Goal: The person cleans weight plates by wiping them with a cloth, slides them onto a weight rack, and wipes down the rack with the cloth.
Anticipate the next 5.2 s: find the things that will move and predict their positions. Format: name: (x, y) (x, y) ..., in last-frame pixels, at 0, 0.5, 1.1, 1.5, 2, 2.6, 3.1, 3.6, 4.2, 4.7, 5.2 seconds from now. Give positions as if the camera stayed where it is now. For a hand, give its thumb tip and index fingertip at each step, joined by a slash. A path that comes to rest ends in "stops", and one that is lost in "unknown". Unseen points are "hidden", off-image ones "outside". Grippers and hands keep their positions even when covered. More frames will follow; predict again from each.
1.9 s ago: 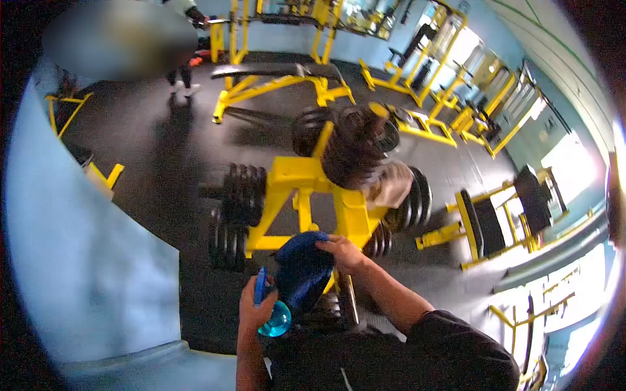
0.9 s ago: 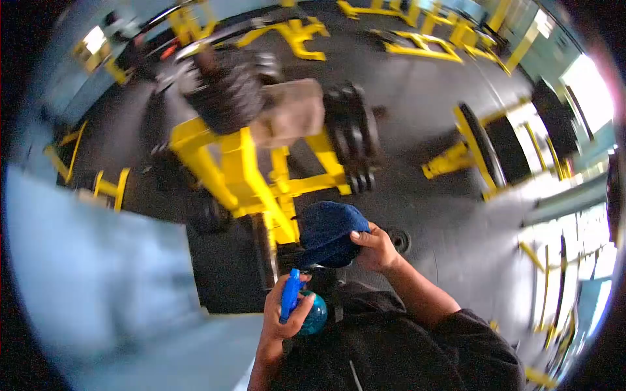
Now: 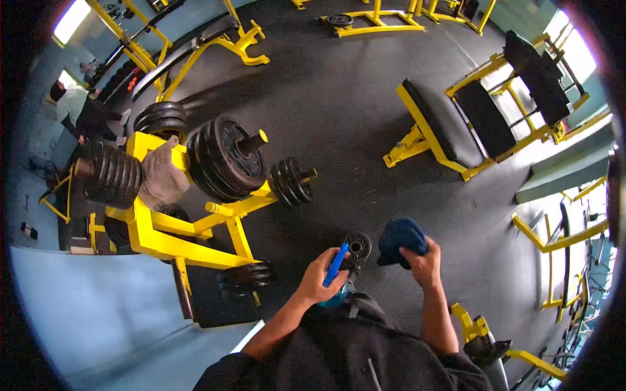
blue spray bottle: (334, 282) (369, 202) (406, 97) (357, 54) (289, 19) (229, 18) (169, 50) (130, 89) (104, 148) (98, 178) (106, 191)
dark blue cloth: (401, 241) (428, 170) (418, 78) (368, 26) (308, 19) (231, 24) (165, 51) (127, 88) (103, 150) (94, 206) (102, 233)
left hand: (347, 272)/(344, 254) (382, 193)/(373, 171) (410, 94)/(398, 76) (362, 51)/(352, 43) (293, 15)/(284, 12) (229, 14)/(217, 17) (167, 47)/(162, 53) (127, 90)/(123, 98) (100, 152)/(100, 160) (97, 187)/(99, 187) (105, 198)/(110, 199)
right hand: (400, 250)/(404, 242) (428, 166)/(409, 160) (412, 83)/(401, 73) (362, 31)/(352, 29) (306, 17)/(302, 22) (230, 26)/(221, 32) (174, 44)/(170, 46) (130, 88)/(124, 95) (102, 144)/(98, 151) (93, 199)/(92, 206) (105, 223)/(104, 230)

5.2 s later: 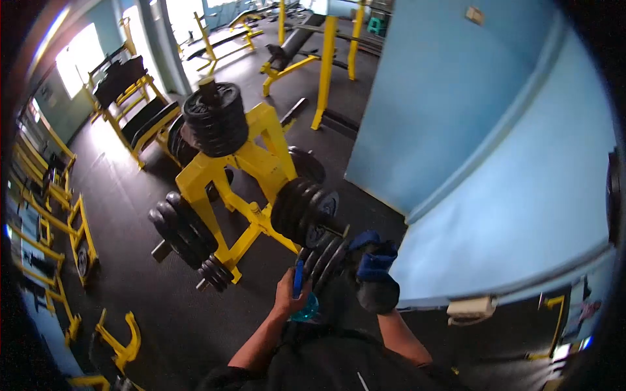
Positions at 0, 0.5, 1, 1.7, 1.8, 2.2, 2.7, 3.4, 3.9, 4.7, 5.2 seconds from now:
blue spray bottle: (303, 298) (292, 281) (317, 253) (316, 252) (312, 256) (263, 304) (290, 283) (309, 277) (314, 285) (329, 288) (331, 275)
dark blue cloth: (375, 269) (297, 216) (297, 199) (329, 240) (333, 231) (281, 252) (318, 211) (329, 202) (297, 264) (376, 244) (331, 233)
left hand: (309, 283)/(302, 272) (294, 269)/(278, 260) (317, 247)/(299, 240) (319, 245)/(303, 239) (313, 252)/(298, 244) (261, 300)/(253, 286) (286, 281)/(280, 261) (308, 274)/(305, 258) (312, 281)/(305, 267) (331, 278)/(328, 277) (328, 270)/(321, 265)
right hand: (360, 282)/(365, 266) (297, 207)/(299, 181) (302, 213)/(284, 195) (310, 223)/(304, 226) (312, 225)/(307, 228) (273, 253)/(270, 246) (295, 224)/(315, 204) (332, 232)/(319, 215) (304, 259)/(304, 250) (375, 250)/(374, 252) (324, 231)/(324, 222)

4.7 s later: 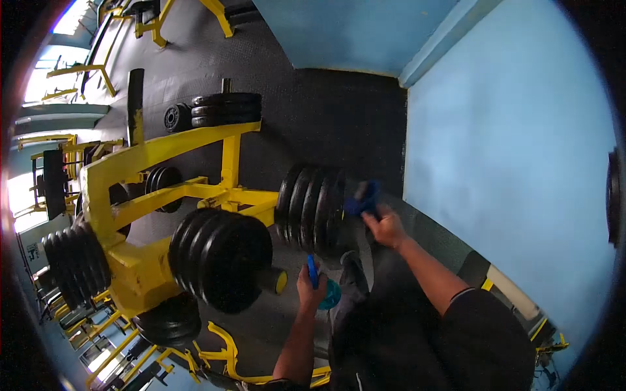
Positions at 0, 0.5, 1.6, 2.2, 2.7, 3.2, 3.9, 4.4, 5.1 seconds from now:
blue spray bottle: (323, 287) (320, 265) (338, 240) (340, 212) (348, 212) (350, 224) (340, 278) (323, 315) (302, 313)
dark blue cloth: (363, 199) (298, 192) (302, 189) (310, 185) (311, 179) (339, 182) (340, 229) (349, 258) (310, 249)
left hand: (321, 273)/(317, 269) (314, 257)/(304, 251) (338, 235)/(327, 226) (340, 210)/(330, 202) (348, 211)/(336, 205) (349, 225)/(342, 216) (339, 275)/(330, 266) (322, 309)/(316, 298) (301, 308)/(292, 296)
right hand: (364, 217)/(365, 211) (286, 199)/(283, 180) (294, 179)/(294, 168) (308, 178)/(297, 170) (318, 186)/(307, 172) (328, 181)/(323, 185) (338, 210)/(332, 208) (347, 252)/(333, 238) (303, 257)/(304, 239)

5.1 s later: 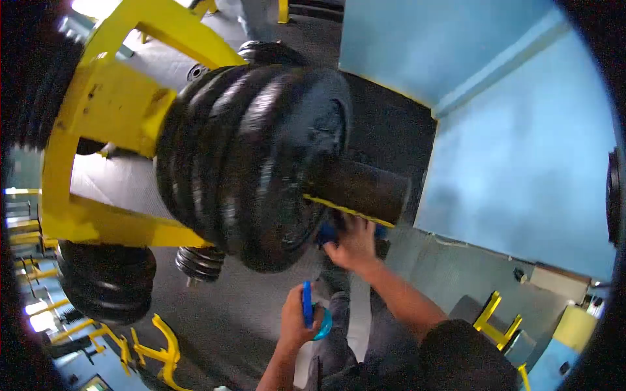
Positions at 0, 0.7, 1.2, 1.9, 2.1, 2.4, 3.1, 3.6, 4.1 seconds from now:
blue spray bottle: (316, 317) (325, 329) (346, 317) (377, 278) (365, 290) (375, 274) (381, 258) (374, 276) (353, 297)
dark blue cloth: (342, 231) (342, 260) (357, 228) (384, 210) (372, 212) (384, 175) (379, 181) (356, 238) (365, 228)
left hand: (315, 308)/(307, 288) (328, 318)/(314, 303) (350, 305)/(340, 290) (379, 269)/(371, 257) (365, 281)/(354, 268) (376, 272)/(364, 256) (383, 258)/(375, 243) (374, 272)/(367, 258) (354, 292)/(346, 276)
right hand: (329, 240)/(337, 216) (338, 274)/(328, 265) (357, 238)/(358, 238) (374, 227)/(375, 222) (358, 222)/(360, 205) (385, 171)/(378, 184) (376, 189)/(374, 184) (353, 242)/(341, 243) (356, 238)/(351, 234)

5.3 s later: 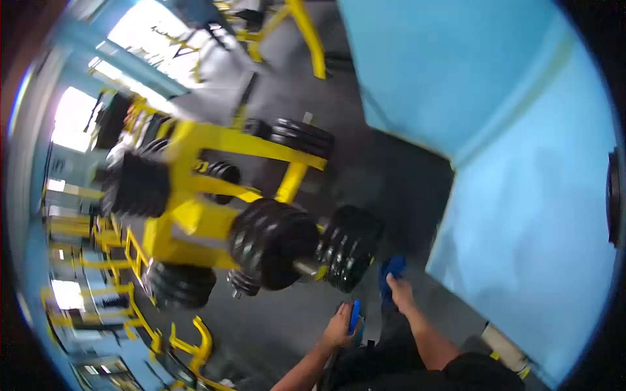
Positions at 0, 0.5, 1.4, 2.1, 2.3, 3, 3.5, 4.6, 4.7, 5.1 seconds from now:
blue spray bottle: (356, 325) (294, 381) (192, 375) (129, 294) (123, 270) (129, 175) (149, 116) (215, 77) (217, 80) (236, 98)
dark blue cloth: (391, 276) (294, 330) (187, 355) (126, 278) (123, 253) (137, 158) (173, 108) (194, 106) (198, 107) (218, 121)
left hand: (360, 321)/(351, 302) (301, 374)/(279, 358) (193, 371)/(185, 361) (131, 291)/(127, 282) (126, 269)/(124, 259) (131, 176)/(134, 166) (150, 118)/(158, 109) (213, 81)/(218, 88) (215, 84)/(219, 91) (235, 101)/(238, 107)
right hand: (388, 278)/(389, 287) (301, 344)/(304, 328) (186, 340)/(192, 341) (143, 266)/(149, 272) (140, 246)/(145, 251) (143, 155)/(141, 159) (172, 108)/(174, 108) (191, 107)/(194, 111) (194, 107)/(197, 112) (216, 119)/(215, 129)

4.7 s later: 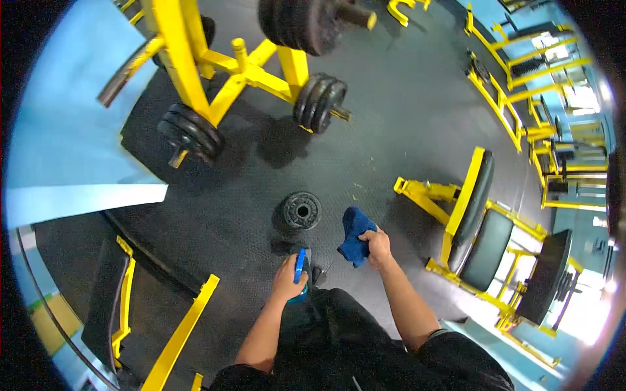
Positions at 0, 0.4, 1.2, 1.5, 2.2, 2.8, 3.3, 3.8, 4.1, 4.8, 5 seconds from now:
blue spray bottle: (298, 281) (297, 257) (287, 238) (278, 235) (270, 220) stops
dark blue cloth: (355, 236) (343, 226) (308, 203) (303, 222) (314, 227) (317, 204) (346, 231) (315, 223) (305, 206) (294, 245) (307, 217)
small black weight plate: (302, 210) (302, 210) (302, 210) (302, 210) (302, 210) (302, 210) (306, 211) (300, 232) (298, 235) (296, 251) (302, 241)
left hand: (305, 275)/(297, 255) (302, 252)/(297, 239) (293, 228)/(289, 218) (283, 226)/(275, 216) (274, 216)/(262, 207) (266, 227)/(256, 214) (304, 230)/(305, 214) (298, 224)/(305, 222) (295, 237)/(302, 237) (290, 229)/(296, 224) (297, 235)/(305, 237)
right hand: (362, 237)/(359, 226) (345, 230)/(351, 215) (295, 208)/(299, 194) (313, 236)/(304, 229) (320, 221)/(320, 217) (321, 209)/(326, 202) (355, 226)/(351, 222) (308, 244)/(309, 231) (304, 217)/(296, 213) (300, 255)/(299, 244) (311, 221)/(303, 220)

